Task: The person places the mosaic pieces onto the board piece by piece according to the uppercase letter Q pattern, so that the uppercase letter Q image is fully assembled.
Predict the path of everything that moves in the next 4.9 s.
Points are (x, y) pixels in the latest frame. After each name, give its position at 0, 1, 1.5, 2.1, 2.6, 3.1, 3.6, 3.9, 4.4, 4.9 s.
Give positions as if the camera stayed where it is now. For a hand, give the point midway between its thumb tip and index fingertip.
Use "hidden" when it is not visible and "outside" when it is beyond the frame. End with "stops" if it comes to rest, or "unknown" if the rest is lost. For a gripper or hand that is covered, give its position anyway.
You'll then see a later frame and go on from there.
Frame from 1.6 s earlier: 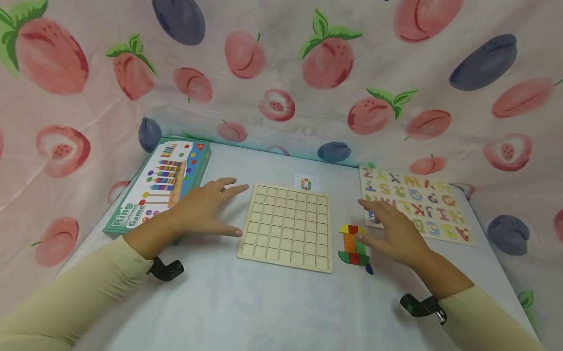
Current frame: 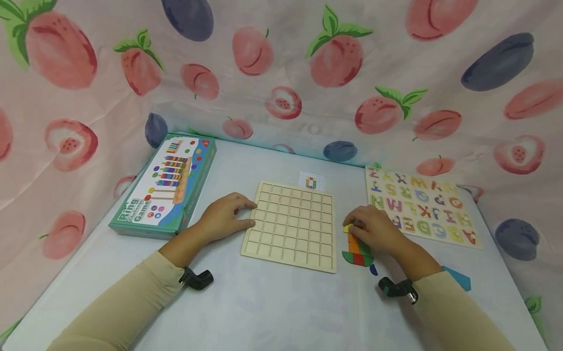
yellow quarter-circle mosaic piece: (347, 228) (321, 206) (296, 201) (284, 201) stops
right hand: (348, 226) (323, 201) (298, 195) (286, 195) (286, 197) (292, 197) (314, 203) (328, 209) (354, 223) (358, 228)

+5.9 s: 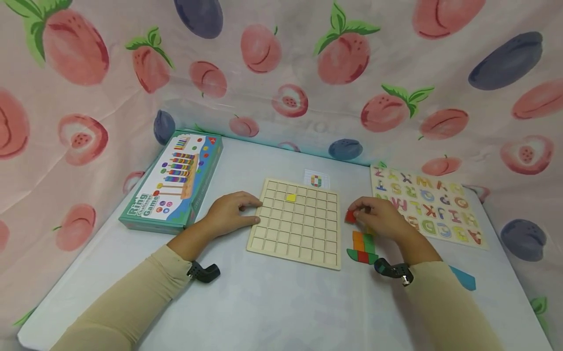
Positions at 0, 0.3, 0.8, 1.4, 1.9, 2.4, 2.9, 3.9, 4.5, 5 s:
red square mosaic piece: (350, 216) (339, 209) (318, 201) (302, 197) stops
right hand: (353, 212) (342, 203) (320, 196) (305, 192) (301, 195) (302, 195) (315, 198) (365, 221) (370, 228) (371, 226)

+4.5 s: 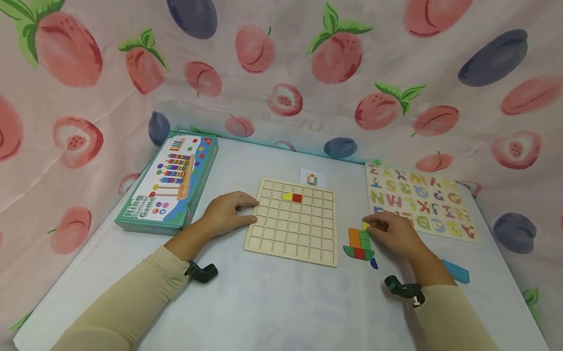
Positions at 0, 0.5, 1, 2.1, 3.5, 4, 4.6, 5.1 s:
yellow quarter-circle mosaic piece: (366, 225) (367, 226) (354, 214) (311, 198) (306, 199) stops
right hand: (366, 224) (368, 223) (353, 211) (312, 193) (313, 194) (335, 206) (364, 227) (366, 232)

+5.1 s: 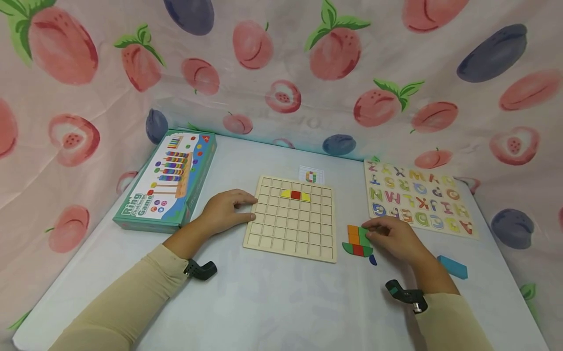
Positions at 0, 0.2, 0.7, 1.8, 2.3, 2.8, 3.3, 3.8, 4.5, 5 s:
green square mosaic piece: (362, 232) (364, 231) (365, 229) (315, 205) (306, 203) stops
right hand: (365, 229) (366, 229) (368, 224) (319, 200) (310, 198) (307, 203) (312, 202) (340, 212) (367, 233) (365, 239)

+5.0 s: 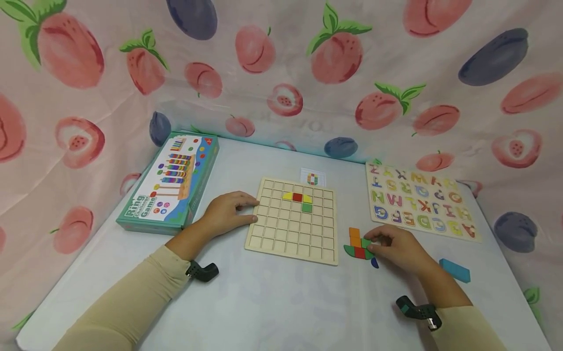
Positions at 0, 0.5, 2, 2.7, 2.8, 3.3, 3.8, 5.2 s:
green square mosaic piece: (366, 243) (367, 242) (307, 216) stops
right hand: (367, 242) (366, 243) (308, 212) (307, 216) (307, 216) (323, 211) (347, 222) (353, 223)

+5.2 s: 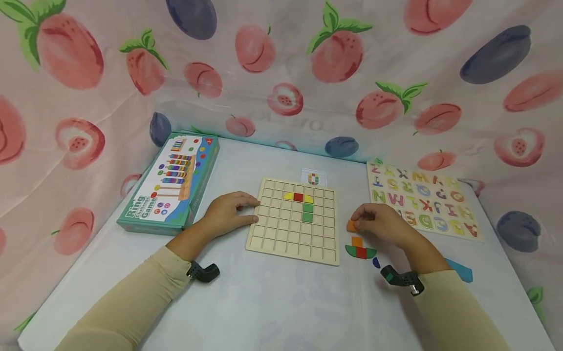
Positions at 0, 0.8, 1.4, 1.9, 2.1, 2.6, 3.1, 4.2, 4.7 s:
orange square mosaic piece: (352, 226) (311, 203) (290, 202) stops
right hand: (354, 223) (313, 200) (293, 197) (289, 201) (289, 202) (301, 199) (319, 208) (355, 238) (354, 233)

